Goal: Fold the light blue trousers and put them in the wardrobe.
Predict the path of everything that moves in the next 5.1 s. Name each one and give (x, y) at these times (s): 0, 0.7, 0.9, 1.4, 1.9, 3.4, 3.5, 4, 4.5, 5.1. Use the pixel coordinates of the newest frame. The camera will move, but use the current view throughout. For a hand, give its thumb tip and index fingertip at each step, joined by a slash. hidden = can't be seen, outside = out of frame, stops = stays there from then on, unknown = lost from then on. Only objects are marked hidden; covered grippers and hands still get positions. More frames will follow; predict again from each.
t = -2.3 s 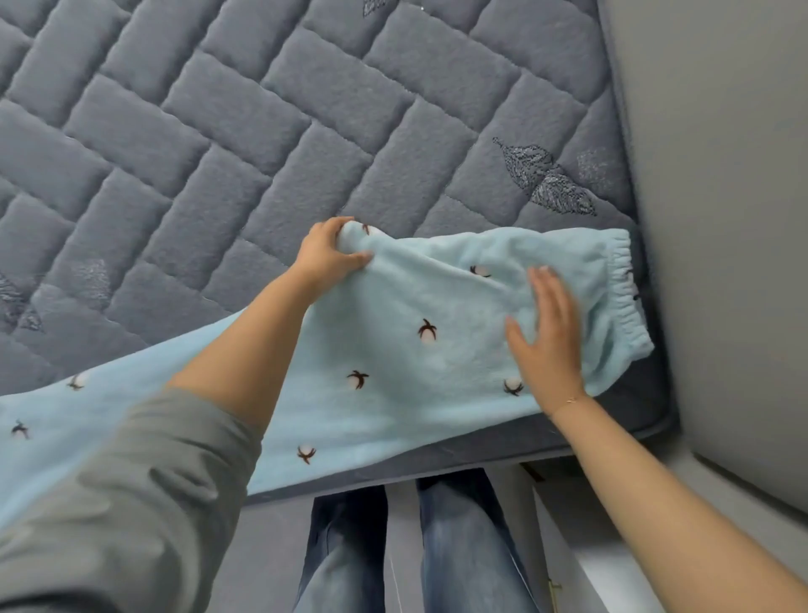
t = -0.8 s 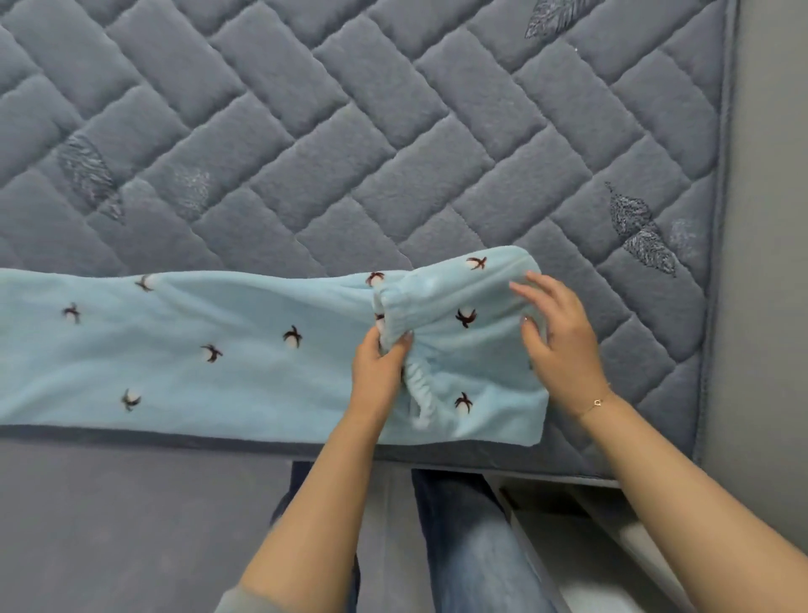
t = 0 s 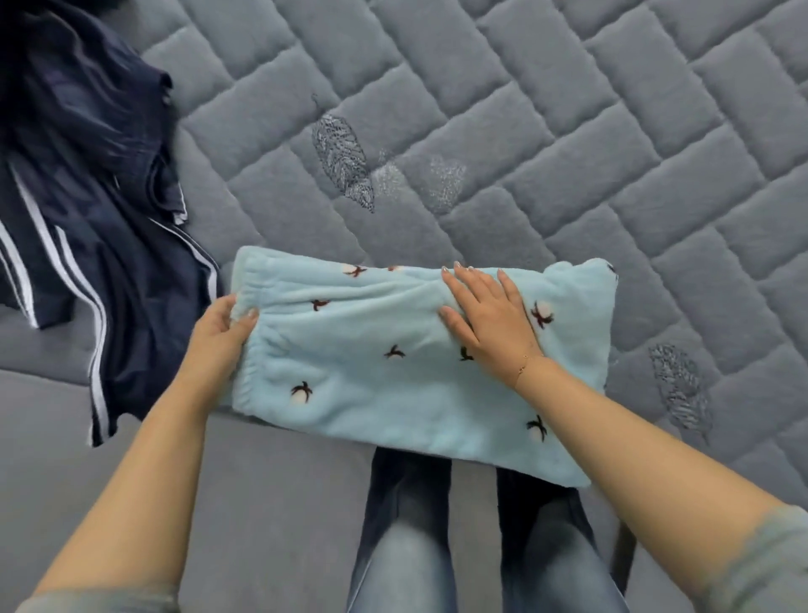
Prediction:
light blue patterned trousers: (423, 360) (402, 350) (398, 349) (426, 346) (416, 340) (261, 335) (261, 333) (259, 336) (256, 341) (296, 335)
left hand: (257, 309)/(260, 301) (229, 296)/(194, 279) (351, 310)/(334, 275) (436, 271)/(422, 270) (609, 448)/(548, 387) (257, 388)/(249, 386) (246, 390)/(244, 385) (341, 431)/(322, 460) (332, 429)/(331, 432) (393, 435)/(374, 434)
right hand: (445, 305)/(446, 268) (506, 333)/(507, 291) (530, 305)/(534, 269) (535, 275)/(557, 290) (577, 290)/(571, 277) (188, 220)/(234, 230) (187, 210)/(234, 233) (382, 278)/(371, 261) (376, 271)/(378, 276) (422, 265)/(409, 253)

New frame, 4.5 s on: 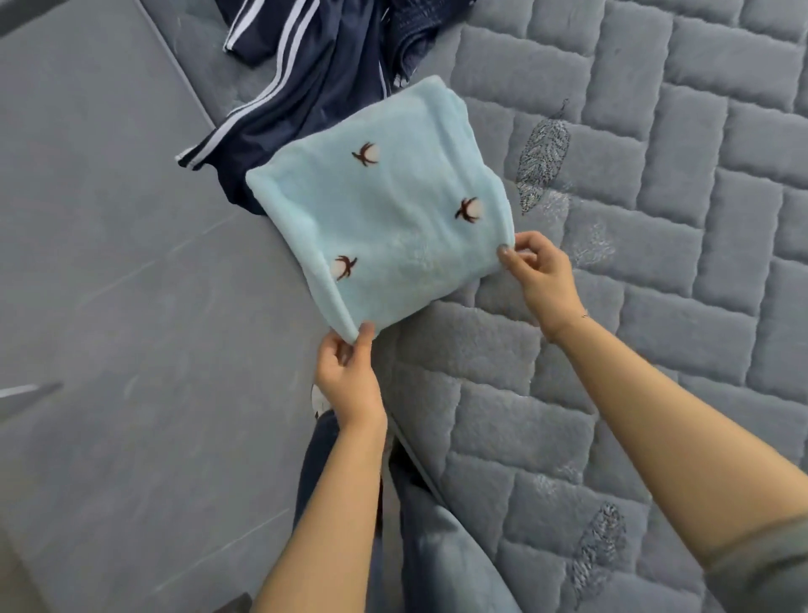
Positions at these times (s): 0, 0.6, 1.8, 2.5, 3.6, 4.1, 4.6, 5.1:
light blue patterned trousers: (383, 209) (396, 237) (415, 225) (412, 264) (164, 284) hidden hidden hidden
left hand: (366, 318)/(359, 321) (388, 370)/(375, 356) (422, 324)/(400, 310) (364, 308)/(364, 315) outside/(29, 289) unknown
right hand: (502, 250)/(503, 253) (534, 279)/(537, 262) (547, 239)/(543, 238) (505, 277)/(506, 298) (175, 144)/(215, 183) unknown

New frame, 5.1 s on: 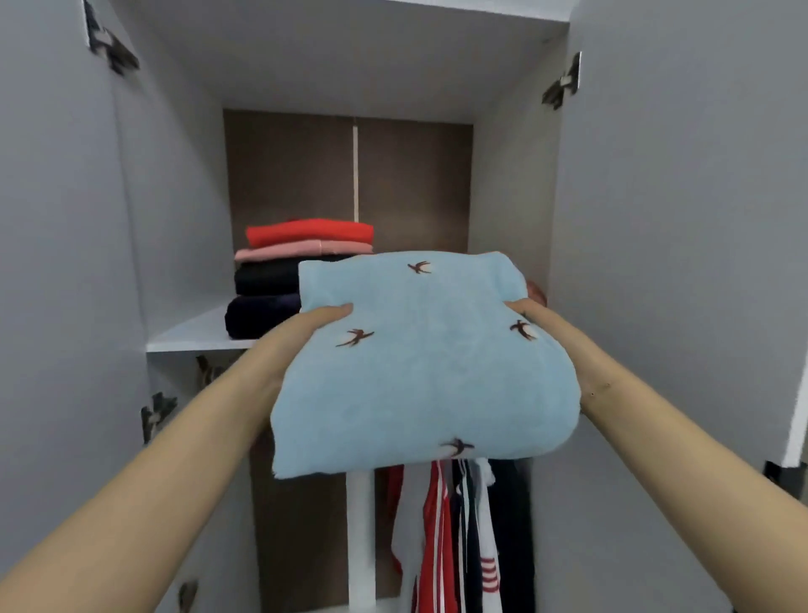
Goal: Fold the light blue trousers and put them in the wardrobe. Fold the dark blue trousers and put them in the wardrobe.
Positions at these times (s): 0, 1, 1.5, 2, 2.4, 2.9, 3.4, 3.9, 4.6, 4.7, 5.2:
light blue patterned trousers: (423, 360) (479, 259) (474, 269) (471, 273) (455, 264) (455, 264) hidden hidden hidden hidden hidden
left hand: (352, 312)/(365, 309) (446, 244)/(446, 252) (444, 248)/(420, 239) (459, 261)/(457, 271) (456, 253)/(462, 244) (579, 436)/(602, 420) unknown
right hand: (489, 316)/(480, 312) (507, 228)/(507, 236) (460, 244)/(464, 242) (472, 249)/(470, 253) (504, 249)/(495, 240) (701, 483)/(674, 441) unknown

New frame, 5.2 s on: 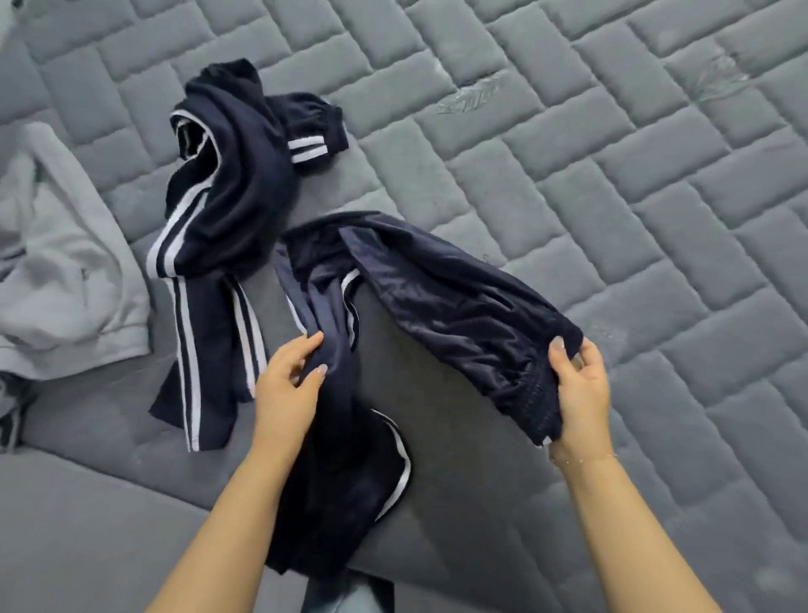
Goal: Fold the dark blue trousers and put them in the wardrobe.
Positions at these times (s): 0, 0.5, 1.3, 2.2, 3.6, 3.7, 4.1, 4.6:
dark blue white-striped trousers: (360, 297) (648, 414) (769, 395) (751, 322) (752, 443) (747, 444) (779, 434) (803, 469)
left hand: (324, 367)/(323, 331) (638, 459)/(659, 434) (767, 330)/(773, 334) (799, 443)/(776, 382) (564, 434)/(552, 418) (552, 402)/(545, 391) (523, 471)/(515, 429) (469, 472)/(459, 489)
right hand: (551, 339)/(546, 330) outside outside outside (639, 523)/(650, 528) (614, 522)/(628, 525) (619, 525)/(615, 517) (644, 533)/(610, 540)

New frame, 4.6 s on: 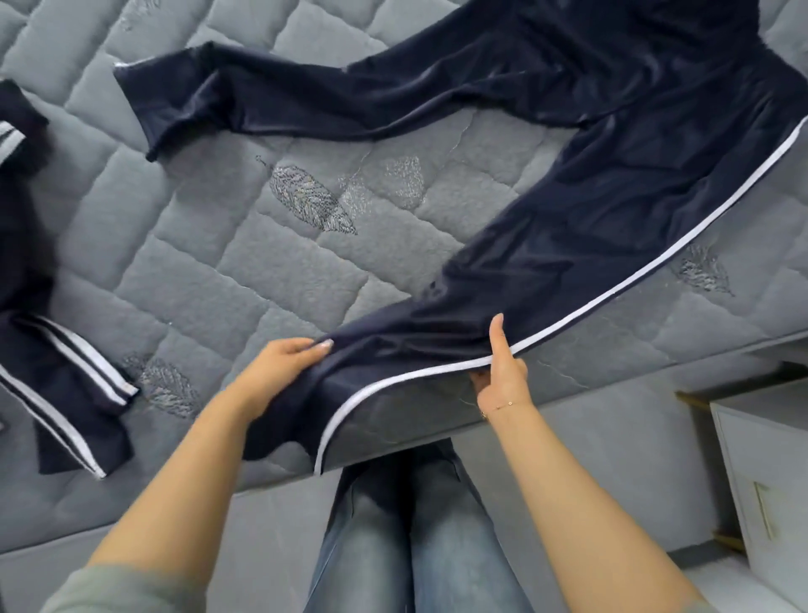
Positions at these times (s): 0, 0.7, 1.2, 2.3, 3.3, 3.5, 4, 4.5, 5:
dark blue white-striped trousers: (574, 190) (525, 248) (443, 271) (542, 177) (568, 158) (604, 131) (538, 215) (542, 244) (507, 240)
left hand: (334, 352)/(334, 369) (272, 392)/(254, 392) (187, 402)/(165, 420) (533, 165)/(536, 151) outside/(510, 7) (577, 48)/(587, 33) (594, 244)/(589, 242) (498, 196)/(496, 183) (344, 107)/(323, 83)
right hand: (490, 313)/(483, 336) (362, 398)/(367, 394) (297, 439)/(297, 444) (616, 166)/(612, 157) (666, 1)/outside outside (784, 168)/(760, 156) (658, 217)/(635, 206) (453, 168)/(454, 174)

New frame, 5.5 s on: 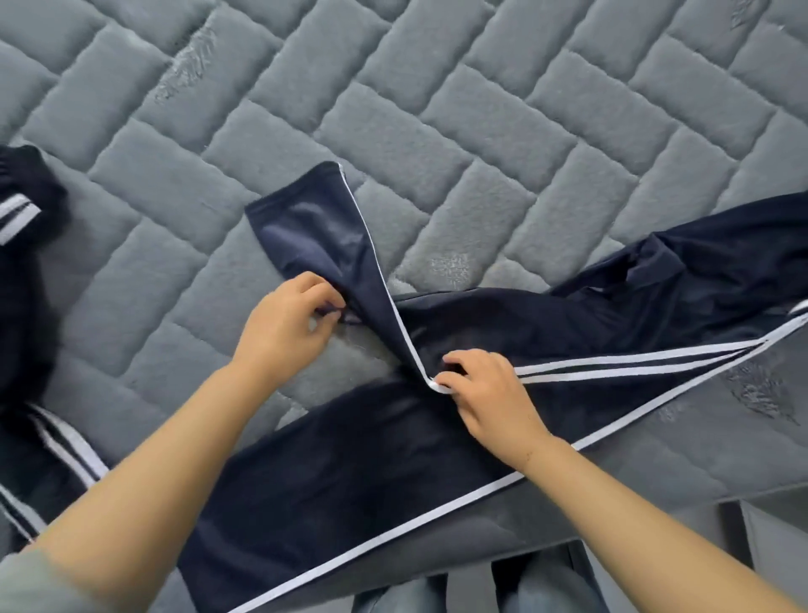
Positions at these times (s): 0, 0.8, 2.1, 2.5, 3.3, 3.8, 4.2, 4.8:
dark blue white-striped trousers: (505, 360) (468, 380) (486, 401) (508, 399) (578, 374) (577, 364) (588, 361) (593, 367)
left hand: (329, 314)/(336, 310) (265, 403)/(265, 392) (200, 609)/(200, 598) (240, 592)/(247, 580) (596, 428)/(591, 422) (604, 431)/(588, 432) (736, 345)/(713, 319) (608, 264)/(573, 273)
right hand: (470, 402)/(446, 383) (449, 430)/(435, 399) (497, 450)/(492, 442) (536, 447)/(531, 441) outside outside outside/(803, 274) outside/(806, 278)

